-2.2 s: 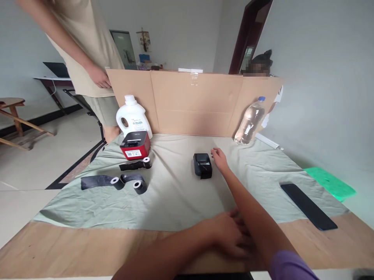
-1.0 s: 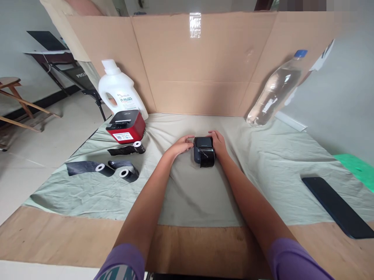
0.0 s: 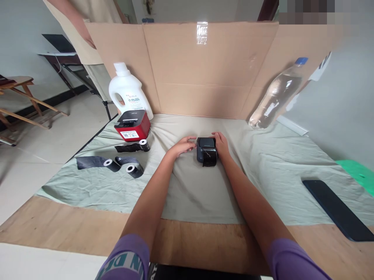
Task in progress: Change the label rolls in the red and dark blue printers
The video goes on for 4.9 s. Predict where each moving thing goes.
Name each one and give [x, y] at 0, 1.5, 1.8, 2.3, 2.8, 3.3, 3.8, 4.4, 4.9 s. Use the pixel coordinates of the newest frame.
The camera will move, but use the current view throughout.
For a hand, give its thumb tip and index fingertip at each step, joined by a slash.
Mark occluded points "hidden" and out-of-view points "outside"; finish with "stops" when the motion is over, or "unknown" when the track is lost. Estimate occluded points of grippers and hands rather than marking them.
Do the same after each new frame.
black label roll: hidden hidden hidden hidden hidden hidden [209, 141] [188, 145] [156, 171]
left hand: [195, 147]/[198, 139] [197, 147]/[198, 142] [196, 148]/[199, 142] [195, 149]/[200, 150] [193, 150]/[198, 138] [200, 137]/[196, 126] [207, 146]/[209, 144] [188, 144]/[185, 140] [161, 167]/[159, 168]

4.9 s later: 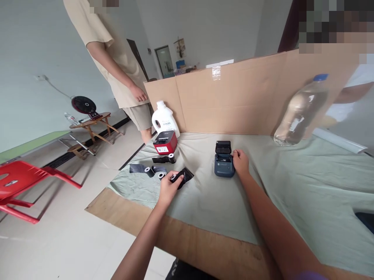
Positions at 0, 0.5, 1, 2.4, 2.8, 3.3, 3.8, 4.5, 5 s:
dark blue label printer: [224, 162] [223, 161] [224, 161] [216, 158] [216, 158] [216, 158] [216, 158] [216, 158] [211, 160]
black label roll: [178, 178] [185, 170] [183, 173] stops
black label roll: [171, 158] [171, 158] [171, 158] [211, 160] [212, 160] [211, 158] [227, 154] [222, 158] [221, 160]
left hand: [182, 175]/[181, 177] [189, 172]/[184, 165] [172, 160]/[175, 153] [215, 161]/[208, 152] [212, 164]/[210, 153] [206, 161]/[202, 152] [231, 176]/[228, 170] [227, 171]/[225, 170] [225, 178]/[226, 177]
right hand: [235, 151]/[232, 153] [234, 151]/[232, 154] [234, 151]/[232, 154] [215, 145]/[209, 147] [213, 151]/[209, 154] [210, 161]/[207, 159] [228, 154]/[226, 153] [225, 156]/[226, 153] [226, 151]/[225, 146]

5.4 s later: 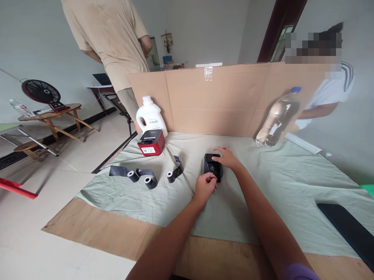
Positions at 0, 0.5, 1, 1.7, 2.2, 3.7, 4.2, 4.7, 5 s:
dark blue label printer: [213, 166] [212, 161] [214, 163] [221, 165] [267, 152] [280, 157] stops
red and black label printer: [151, 143] [151, 143] [151, 143] [151, 143] [151, 143] [151, 143] [150, 143] [180, 132] [219, 154]
left hand: [215, 181]/[217, 181] [215, 181]/[218, 181] [215, 181]/[217, 180] [213, 158]/[211, 165] [257, 147]/[253, 154] [164, 137]/[165, 131] [142, 140]/[146, 138] [172, 131]/[177, 126] [205, 151]/[207, 142]
right hand: [213, 158]/[213, 151] [213, 161]/[213, 154] [214, 161]/[215, 154] [216, 159]/[217, 163] [264, 147]/[261, 143] [227, 141]/[226, 139] unknown

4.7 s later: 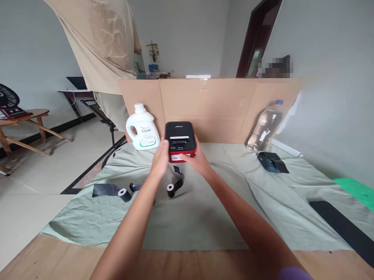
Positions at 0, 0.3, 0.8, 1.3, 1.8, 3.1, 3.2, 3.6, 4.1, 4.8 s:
red and black label printer: [180, 141] [219, 161] [215, 164] [215, 164] [215, 164] [215, 162] stops
black label roll: hidden hidden hidden hidden hidden hidden hidden [211, 159] [155, 159] [150, 166]
left hand: [173, 141]/[177, 135] [207, 159]/[207, 150] [205, 166]/[202, 157] [208, 171]/[206, 164] [201, 166]/[204, 165] [207, 171]/[205, 162] stops
right hand: [179, 154]/[190, 134] [219, 169]/[228, 154] [216, 175]/[226, 159] [217, 177]/[228, 160] [219, 176]/[227, 160] [217, 162]/[210, 163] [217, 163]/[210, 164] [212, 159]/[215, 155] [154, 163]/[157, 156] [162, 180]/[162, 179]

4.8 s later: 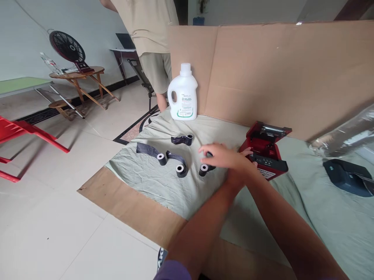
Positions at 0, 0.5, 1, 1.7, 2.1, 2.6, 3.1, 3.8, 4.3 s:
black label roll: [205, 169] [219, 150] [270, 138] [259, 156] [263, 160] hidden hidden hidden hidden
black label roll: [186, 140] [186, 140] [186, 140] [186, 140] [186, 140] [186, 140] [186, 140] [206, 169] [206, 170]
right hand: [200, 158]/[200, 156] [224, 149]/[223, 148] [278, 136]/[267, 143] [261, 150]/[259, 149] [283, 138]/[286, 134] [281, 155]/[282, 144] [282, 157]/[280, 147] stops

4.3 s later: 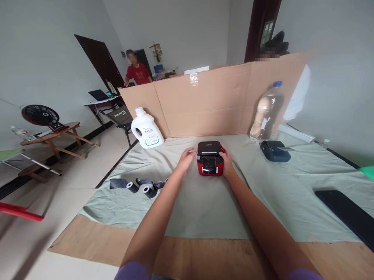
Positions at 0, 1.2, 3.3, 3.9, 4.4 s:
red and black label printer: [210, 159] [211, 159] [150, 149] [150, 153] [149, 153]
left hand: [196, 154]/[195, 150] [199, 154]/[200, 150] [138, 144]/[141, 144] [138, 151]/[137, 147] [223, 201]/[229, 190]
right hand: [220, 152]/[219, 145] [220, 152]/[219, 147] [152, 155]/[153, 148] [165, 158]/[166, 151] [260, 170]/[261, 169]

